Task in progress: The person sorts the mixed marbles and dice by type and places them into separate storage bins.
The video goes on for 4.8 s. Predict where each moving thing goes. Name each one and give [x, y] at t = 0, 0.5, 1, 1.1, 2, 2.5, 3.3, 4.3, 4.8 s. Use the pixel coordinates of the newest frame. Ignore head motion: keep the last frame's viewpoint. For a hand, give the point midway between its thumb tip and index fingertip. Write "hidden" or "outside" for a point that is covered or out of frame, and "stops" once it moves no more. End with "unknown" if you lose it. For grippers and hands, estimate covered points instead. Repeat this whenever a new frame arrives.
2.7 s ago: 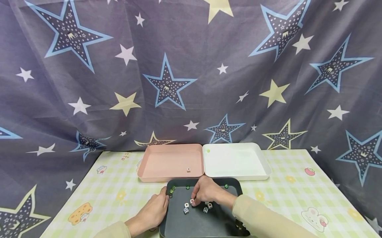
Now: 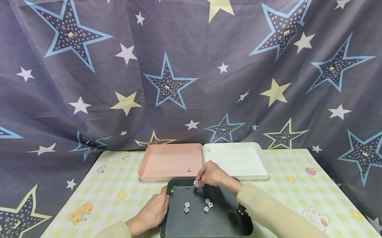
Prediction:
white die: [196, 182] [197, 177] [198, 173] [198, 173] [198, 169] [197, 167] [195, 167] [199, 172] [199, 172]
left hand: [164, 189] [165, 190] [165, 191] [165, 191] [166, 194] [166, 195] [165, 195] [165, 195] [165, 198]
right hand: [192, 183] [193, 177] [195, 174] [194, 173] [195, 169] [193, 167] [192, 167] [194, 163] [195, 164]

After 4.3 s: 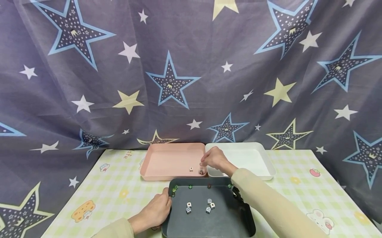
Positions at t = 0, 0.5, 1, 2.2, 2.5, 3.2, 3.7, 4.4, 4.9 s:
right hand: [196, 163] [197, 163] [198, 165] [191, 174] [188, 177] [184, 181] [181, 184] [178, 188] [175, 191]

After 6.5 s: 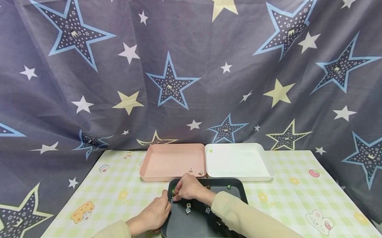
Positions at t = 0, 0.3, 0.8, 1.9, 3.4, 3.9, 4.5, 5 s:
dark glass marble: [173, 196] [173, 196] [174, 197] [177, 194] [192, 177] [200, 172] [211, 168] [216, 168]
right hand: [170, 197] [168, 198] [168, 199] [174, 195] [188, 178] [197, 173] [206, 169] [211, 168]

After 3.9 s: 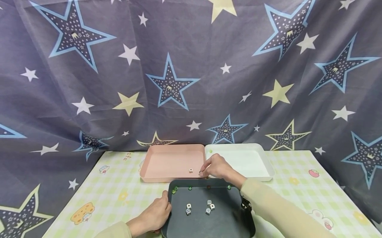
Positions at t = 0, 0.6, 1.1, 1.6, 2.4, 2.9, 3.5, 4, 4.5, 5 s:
dark glass marble: [200, 172] [211, 168] [216, 169] [219, 168] [209, 158] stops
right hand: [197, 173] [206, 169] [211, 168] [214, 168] [209, 164] [207, 169] [202, 178] [199, 184] [196, 190] [192, 194]

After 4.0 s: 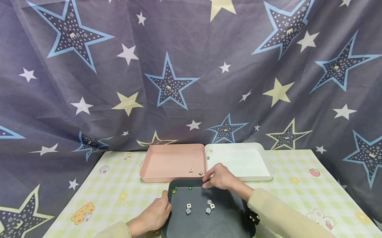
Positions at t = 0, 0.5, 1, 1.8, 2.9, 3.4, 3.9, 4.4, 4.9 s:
white die: [189, 206] [189, 206] [189, 206] [189, 206] [189, 203] [189, 204] [189, 201] [189, 196] [189, 190]
right hand: [198, 184] [196, 190] [192, 194] [187, 202] [186, 203] [186, 204] [185, 201] [185, 197] [185, 190]

